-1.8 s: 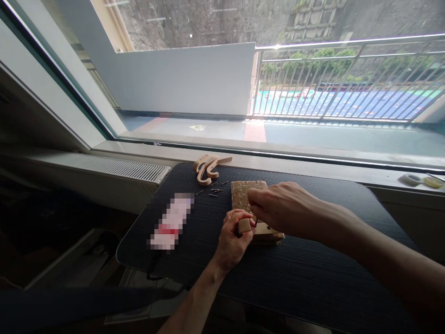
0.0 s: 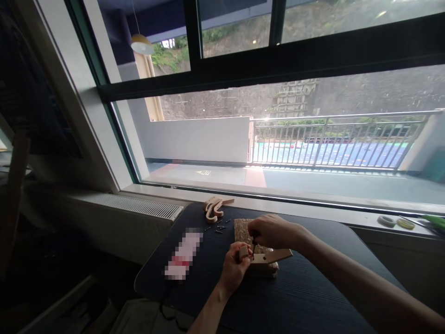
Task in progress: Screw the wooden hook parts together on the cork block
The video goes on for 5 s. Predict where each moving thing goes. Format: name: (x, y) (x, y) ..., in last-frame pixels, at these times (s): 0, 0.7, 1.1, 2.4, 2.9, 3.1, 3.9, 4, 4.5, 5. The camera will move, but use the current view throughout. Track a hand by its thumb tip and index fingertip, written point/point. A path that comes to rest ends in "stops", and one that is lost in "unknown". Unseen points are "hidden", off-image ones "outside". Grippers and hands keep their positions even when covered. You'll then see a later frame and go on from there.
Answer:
small black screwdriver: (255, 240) (255, 235) (251, 235) stops
right hand: (259, 239)/(254, 238) (260, 234)/(256, 239) (254, 232)/(257, 236) (252, 232)/(256, 237) (256, 230)/(257, 237) (252, 229)/(258, 236) (256, 229)/(258, 233) stops

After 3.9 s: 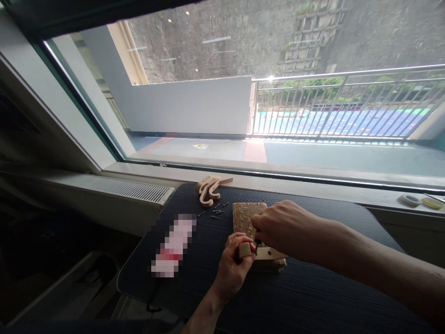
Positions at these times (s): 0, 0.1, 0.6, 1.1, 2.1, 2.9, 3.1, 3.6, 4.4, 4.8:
right hand: (263, 233)/(265, 236) (267, 235)/(263, 236) (268, 231)/(266, 239) (267, 235)/(265, 243) (264, 239)/(265, 245) (261, 235)/(264, 242) (260, 233)/(264, 239) (265, 240)/(261, 246) (266, 242)/(266, 248) (257, 241)/(262, 246)

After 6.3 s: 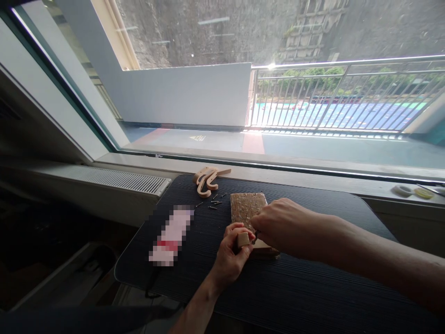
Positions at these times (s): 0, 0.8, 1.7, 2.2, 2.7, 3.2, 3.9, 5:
right hand: (266, 232)/(269, 240) (261, 232)/(265, 237) (265, 234)/(260, 234) (266, 229)/(268, 238) (271, 230)/(265, 235) (261, 227)/(263, 234) (264, 230)/(264, 237) (269, 230)/(271, 235)

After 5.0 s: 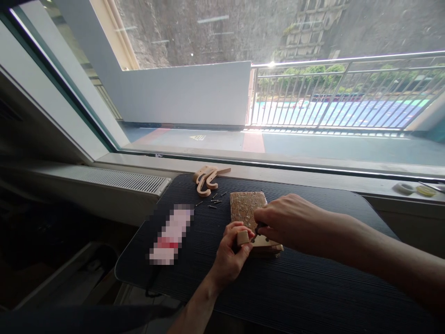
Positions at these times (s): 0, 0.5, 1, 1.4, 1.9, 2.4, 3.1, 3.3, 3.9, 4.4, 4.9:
right hand: (268, 228)/(270, 233) (268, 227)/(266, 236) (269, 228)/(265, 235) (267, 229)/(266, 235) (272, 231)/(267, 238) (266, 223)/(267, 229) (262, 228)/(265, 233) (264, 229)/(262, 226) (262, 225)/(268, 232) (272, 229)/(270, 238) (259, 226)/(267, 229)

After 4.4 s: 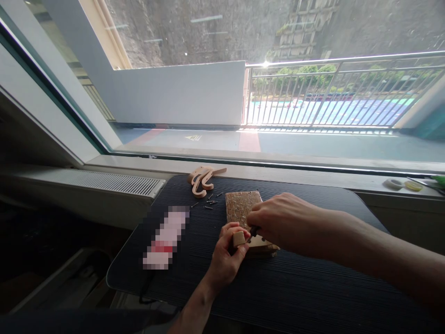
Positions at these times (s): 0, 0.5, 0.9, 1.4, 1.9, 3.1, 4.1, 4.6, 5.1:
small black screwdriver: (253, 230) (253, 228) (254, 230) (255, 226) (253, 226) (251, 221) (257, 208) (256, 210) (257, 212)
curved wooden hook: (252, 241) (253, 241) (253, 241) (253, 240) (253, 241) (253, 241) (256, 227) stops
left hand: (245, 244)/(246, 232) (245, 245)/(247, 233) (245, 245)/(245, 233) (245, 245)/(247, 233) (245, 245)/(246, 233) (245, 245)/(246, 234) (250, 233)/(256, 224) (253, 231)/(253, 226) (253, 231)/(255, 227)
right hand: (267, 229)/(266, 238) (254, 226)/(263, 229) (269, 231)/(266, 238) (261, 224)/(265, 227) (264, 221)/(264, 229) (248, 216)/(241, 214) (256, 205)/(245, 198) (256, 206)/(245, 198) (256, 206)/(248, 204)

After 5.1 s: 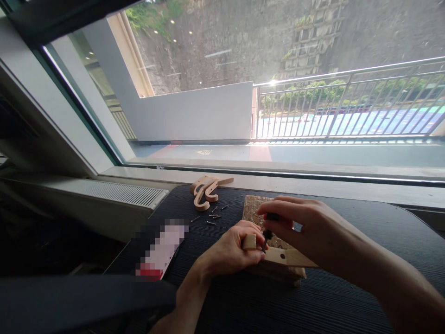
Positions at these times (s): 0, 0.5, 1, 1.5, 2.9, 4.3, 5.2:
right hand: (267, 221)/(255, 217) (269, 225)/(247, 211) (265, 221)/(248, 209) (268, 223)/(254, 213) (268, 228)/(248, 215) (271, 222)/(254, 214) (272, 222)/(252, 211)

